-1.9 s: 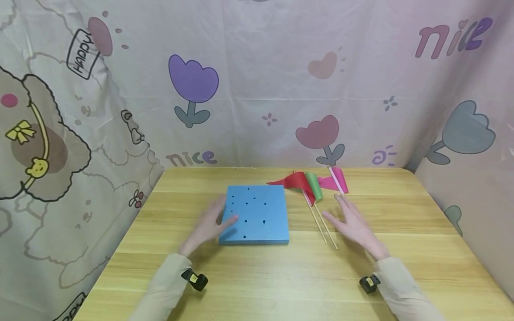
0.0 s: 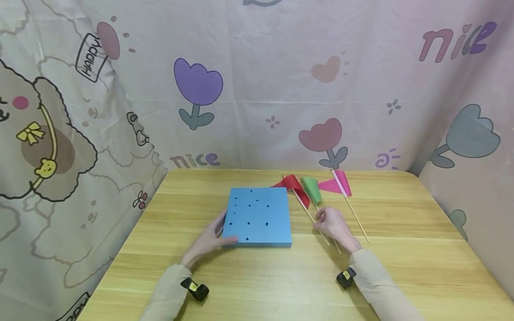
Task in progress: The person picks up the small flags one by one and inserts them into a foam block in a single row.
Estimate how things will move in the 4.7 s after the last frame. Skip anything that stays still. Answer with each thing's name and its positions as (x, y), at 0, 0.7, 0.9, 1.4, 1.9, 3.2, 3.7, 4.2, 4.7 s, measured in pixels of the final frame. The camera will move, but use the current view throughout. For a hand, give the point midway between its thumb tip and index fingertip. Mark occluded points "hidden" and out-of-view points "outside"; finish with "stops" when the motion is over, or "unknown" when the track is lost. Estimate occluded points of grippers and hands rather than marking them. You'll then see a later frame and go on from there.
small red flag: (297, 193) (301, 181) (301, 177) (308, 167) (298, 157) (252, 158) (243, 162) (239, 164) (235, 168)
right hand: (313, 226) (312, 222) (309, 219) (306, 212) (290, 201) (245, 201) (233, 205) (229, 207) (227, 208)

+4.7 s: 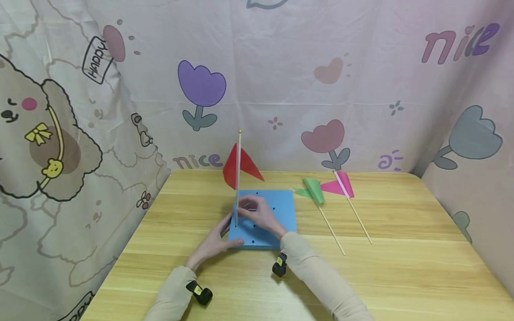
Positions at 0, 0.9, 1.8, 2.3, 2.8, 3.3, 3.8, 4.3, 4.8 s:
right hand: (230, 209) (229, 216) (231, 215) (235, 216) (247, 215) (266, 214) (298, 212) (319, 215) (322, 220)

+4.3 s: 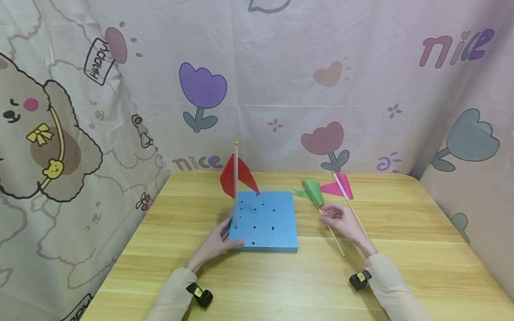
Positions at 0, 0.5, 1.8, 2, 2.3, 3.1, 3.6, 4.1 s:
small green flag: (317, 202) (317, 202) (306, 204) stops
right hand: (319, 216) (322, 221) (324, 224) (324, 224) (323, 224) (324, 225) (323, 228) (320, 225)

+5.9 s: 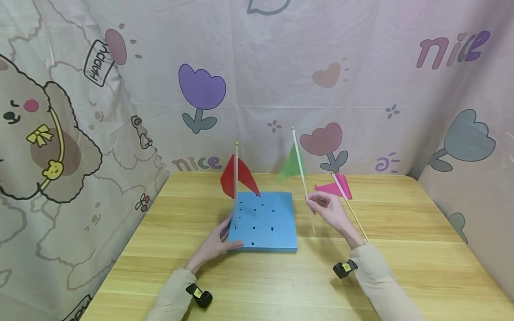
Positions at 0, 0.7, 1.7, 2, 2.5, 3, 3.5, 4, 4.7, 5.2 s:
small green flag: (300, 165) (286, 152) (266, 158) (263, 161) (260, 165) (257, 168) (255, 171) (253, 173) stops
right hand: (303, 203) (285, 190) (260, 195) (256, 197) (252, 201) (249, 203) (247, 206) (247, 207) stops

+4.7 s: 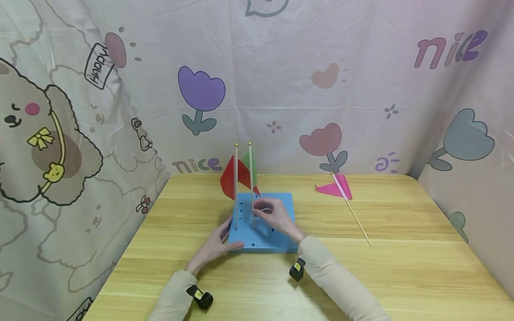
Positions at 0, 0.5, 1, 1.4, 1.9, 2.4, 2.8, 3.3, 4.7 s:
right hand: (247, 211) (246, 212) (247, 212) (248, 211) (255, 213) (279, 211) (304, 211) (336, 210) (355, 219)

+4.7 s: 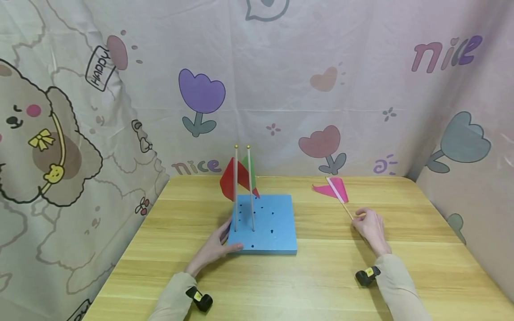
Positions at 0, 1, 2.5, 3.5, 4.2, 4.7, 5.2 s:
small pink flag: (340, 198) (333, 192) (318, 174) (297, 165) (285, 165) (281, 169) (279, 171)
right hand: (354, 220) (346, 222) (319, 212) (292, 205) (277, 205) (272, 207) (269, 209)

